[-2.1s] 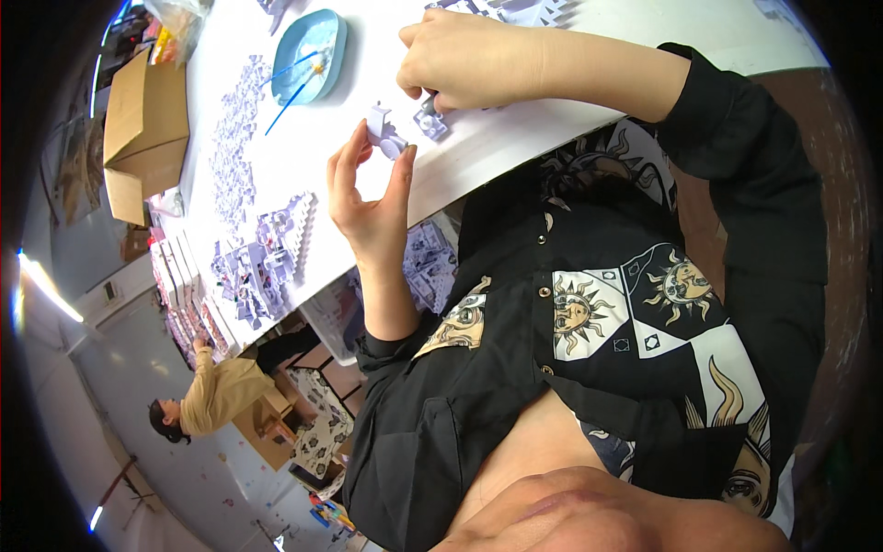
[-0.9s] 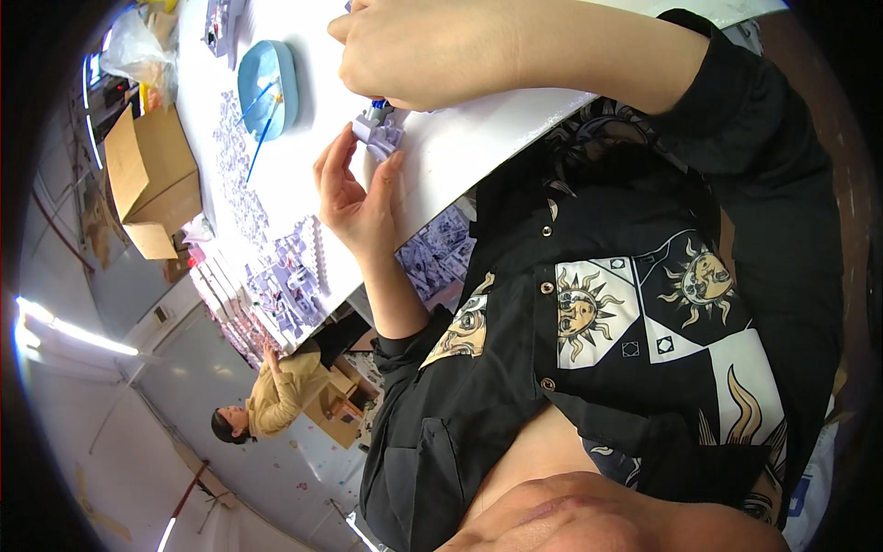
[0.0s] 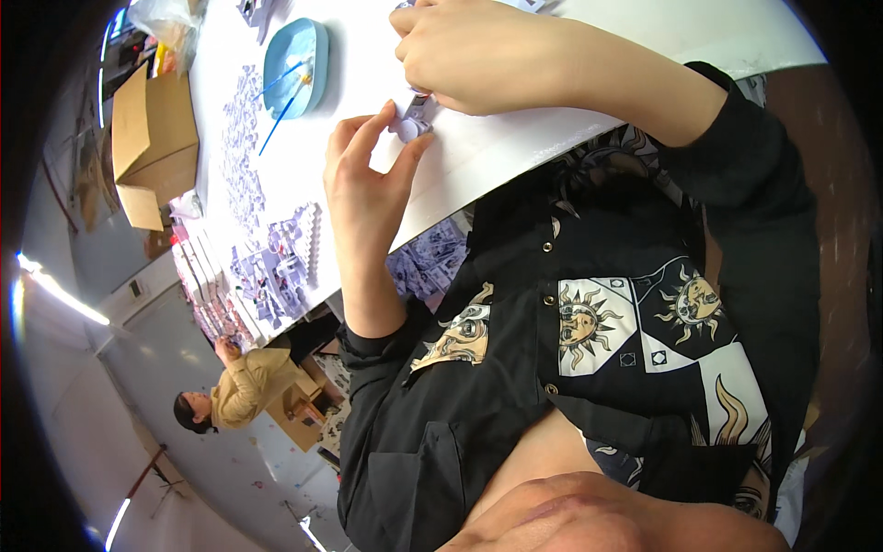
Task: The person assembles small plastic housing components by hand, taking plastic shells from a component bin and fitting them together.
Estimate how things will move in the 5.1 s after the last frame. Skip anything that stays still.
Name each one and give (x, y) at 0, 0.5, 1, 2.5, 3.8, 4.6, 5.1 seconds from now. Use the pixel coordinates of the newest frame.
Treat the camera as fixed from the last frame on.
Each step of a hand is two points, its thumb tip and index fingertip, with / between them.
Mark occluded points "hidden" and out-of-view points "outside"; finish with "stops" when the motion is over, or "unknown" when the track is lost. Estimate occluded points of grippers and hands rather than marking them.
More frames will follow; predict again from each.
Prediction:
triangular lavender housing shell with speaker and wires: (531, 4) (531, 4) (531, 4) (480, 8) (489, 6) (428, 76) (402, 119)
small lavender plastic cover: (410, 126) (388, 104) (382, 92) outside hidden hidden hidden
small lavender plastic mechanism box: (419, 105) (400, 95) (394, 86) (391, 1) hidden hidden hidden
left hand: (424, 140)/(394, 106) (407, 120)/(376, 91) (389, 107)/(368, 95) (391, 9)/outside (463, 47)/(465, 14) (379, 135)/(370, 116) (359, 163)/(336, 145)
right hand: (435, 84)/(434, 77) (421, 73)/(420, 69) (415, 76)/(412, 64) (493, 63)/(498, 37) (479, 13)/outside outside (482, 97)/(473, 64)

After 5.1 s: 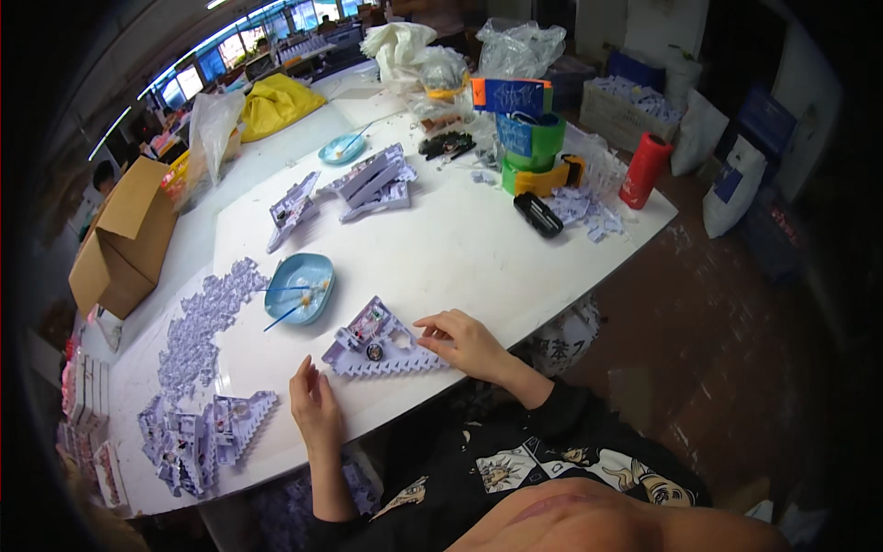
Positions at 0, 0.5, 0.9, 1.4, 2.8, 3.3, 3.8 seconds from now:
right hand: (422, 345)/(419, 325) (420, 368)/(417, 320) (423, 364)/(416, 322) stops

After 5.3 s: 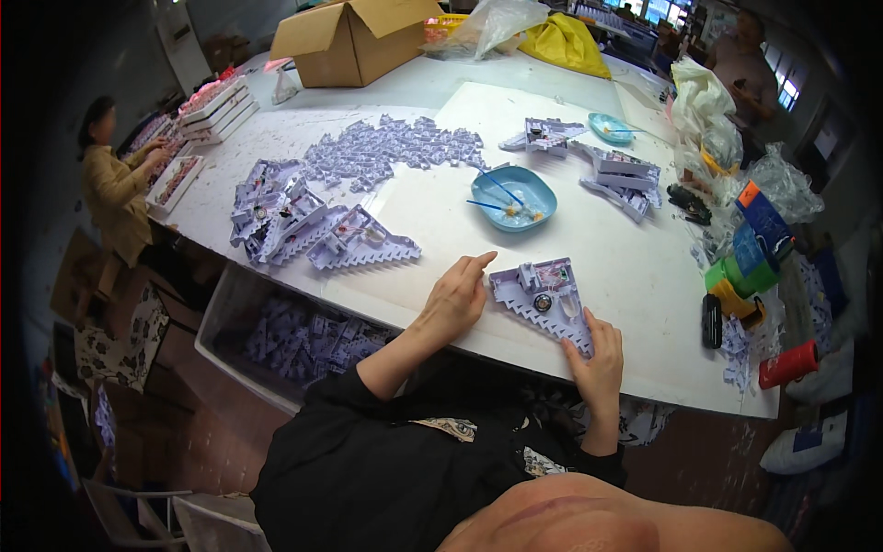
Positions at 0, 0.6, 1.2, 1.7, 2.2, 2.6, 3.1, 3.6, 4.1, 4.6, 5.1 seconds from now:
left hand: (480, 280)/(493, 251) (469, 278)/(485, 250) (471, 283)/(489, 253) (477, 301)/(496, 270) (479, 307)/(495, 274) (477, 301)/(494, 271) (476, 294)/(486, 266) (496, 317)/(508, 267) (498, 318)/(504, 262) stops

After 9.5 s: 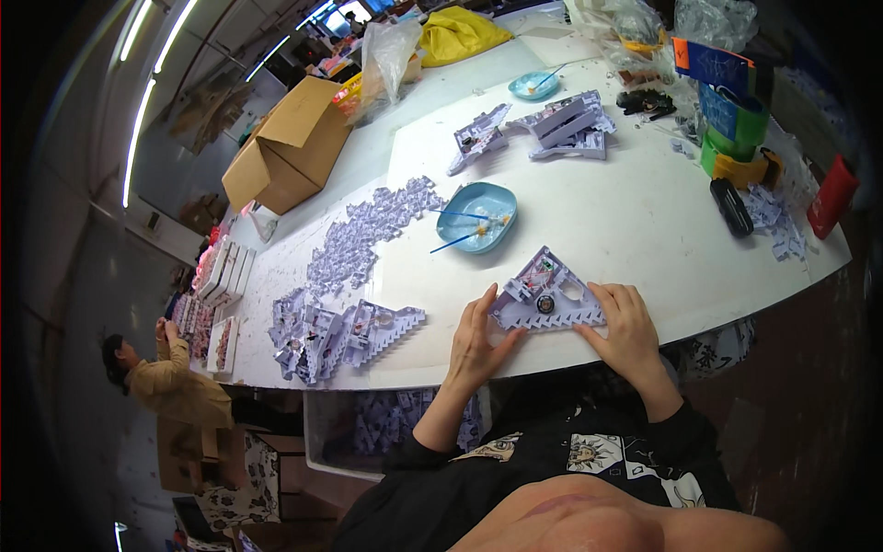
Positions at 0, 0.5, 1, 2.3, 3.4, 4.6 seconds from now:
triangular lavender housing shell with speaker and wires: (545, 297) (545, 296) (544, 296) (542, 299) (507, 302) (344, 320)
left hand: (519, 331)/(493, 283) (517, 331)/(491, 283) (516, 332)/(491, 283) (515, 333)/(489, 285) (482, 336)/(441, 295) (346, 343)/(315, 329)

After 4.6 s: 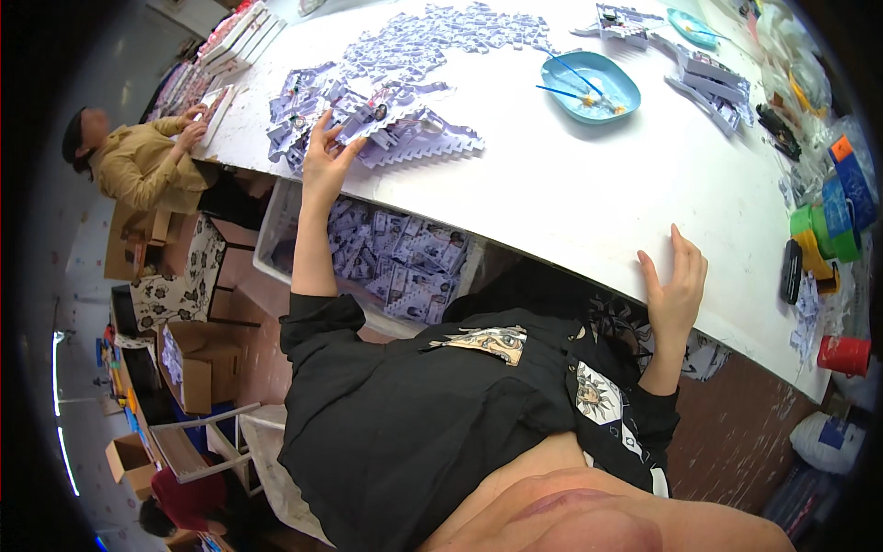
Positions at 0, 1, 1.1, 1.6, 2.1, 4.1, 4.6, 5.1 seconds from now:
triangular lavender housing shell with speaker and wires: (370, 113) (376, 108) (377, 108) (421, 110) (498, 198) (454, 128) stops
left hand: (362, 139)/(329, 112) (360, 140)/(358, 129) (359, 135)/(359, 126) (366, 125)/(366, 115) (422, 170)/(427, 158) (401, 137)/(399, 120) (401, 133)/(404, 115) (396, 127)/(401, 109)
right hand: (643, 254)/(676, 226) (646, 253)/(669, 231) (646, 253)/(669, 231) (649, 245)/(656, 221) (537, 204)/(509, 207) (459, 144)/(456, 143) stops

